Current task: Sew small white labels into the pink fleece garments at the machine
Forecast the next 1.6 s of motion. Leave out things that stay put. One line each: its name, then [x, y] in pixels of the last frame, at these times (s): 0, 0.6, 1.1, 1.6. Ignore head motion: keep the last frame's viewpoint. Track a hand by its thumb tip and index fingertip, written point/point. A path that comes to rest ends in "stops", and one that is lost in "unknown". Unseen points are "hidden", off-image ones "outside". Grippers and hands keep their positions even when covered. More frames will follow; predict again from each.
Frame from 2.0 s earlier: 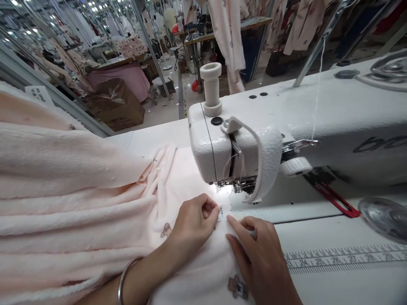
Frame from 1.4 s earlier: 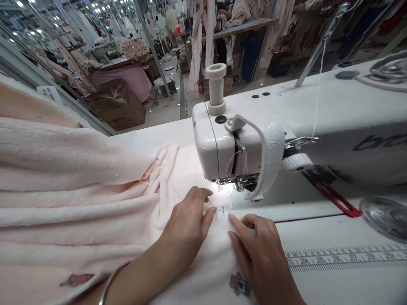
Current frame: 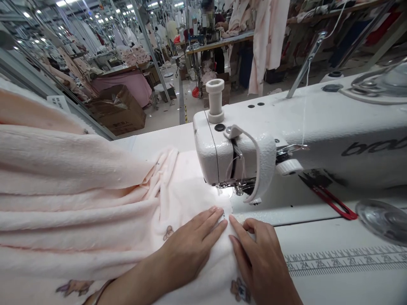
pink fleece garment: [121, 216] [121, 208] stops
small white label: [226, 215] [219, 202] [214, 197] [216, 195]
left hand: [203, 242]/[227, 223] [204, 226]/[219, 210] [203, 219]/[217, 204] [202, 217]/[216, 202]
right hand: [237, 241]/[233, 219] [249, 208]/[228, 197] [243, 216]/[223, 200] [241, 219]/[224, 202]

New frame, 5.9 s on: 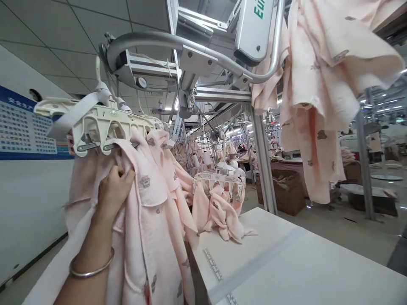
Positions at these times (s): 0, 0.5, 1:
pink fleece garment: [140, 220] [200, 210] [211, 230]
white plastic clip hanger: [95, 123] [235, 131] [250, 153]
left hand: [132, 171]/[126, 175] [208, 215]/[208, 212] [208, 268]/[220, 264]

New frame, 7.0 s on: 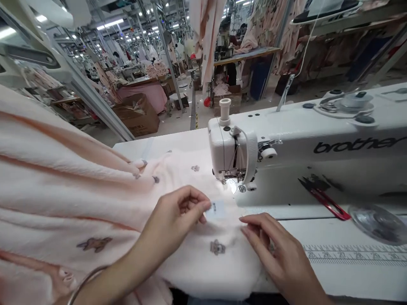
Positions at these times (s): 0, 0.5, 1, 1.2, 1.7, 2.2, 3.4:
pink fleece garment: [108, 208] [148, 199] [153, 196] [154, 195] [152, 196] [149, 195] [146, 189]
small white label: [216, 209] [229, 197] [228, 197] [228, 197] [229, 197] [229, 199] [221, 188]
left hand: [215, 206]/[212, 210] [224, 193]/[223, 198] [222, 195]/[223, 197] [222, 196]/[223, 198] [223, 218]/[228, 200] [223, 229]/[230, 204] [216, 216]/[222, 196]
right hand: [243, 232]/[238, 225] [246, 210]/[238, 200] [245, 213]/[234, 200] [244, 213]/[234, 200] [244, 214]/[233, 201] [247, 213]/[235, 198] [241, 200]/[226, 191]

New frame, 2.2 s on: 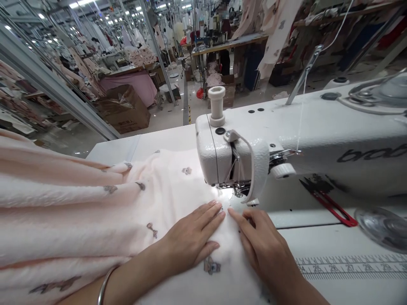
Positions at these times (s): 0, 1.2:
pink fleece garment: [121, 222] [118, 213]
small white label: [225, 209] [215, 197]
left hand: [218, 246]/[225, 215] [210, 230]/[217, 205]
right hand: [246, 226]/[231, 209] [238, 212]/[221, 199]

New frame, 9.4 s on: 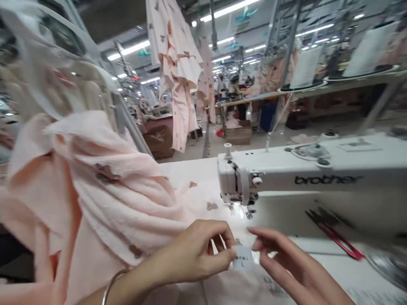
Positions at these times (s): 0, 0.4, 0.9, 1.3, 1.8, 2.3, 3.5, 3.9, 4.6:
pink fleece garment: [108, 203] [108, 203] [108, 203] [154, 209] [165, 211] [164, 214] [158, 216] [155, 214] [154, 215]
small white label: [242, 258] [235, 242] [243, 255] [230, 229] [239, 224] [239, 225] [239, 224] [233, 215] [231, 211]
left hand: [235, 253]/[233, 255] [235, 237]/[227, 241] [242, 242]/[234, 246] [234, 221]/[232, 225] [237, 220]/[235, 224] [236, 221]/[235, 224] [229, 245]/[240, 230] [223, 232]/[233, 223] [224, 226]/[232, 219]

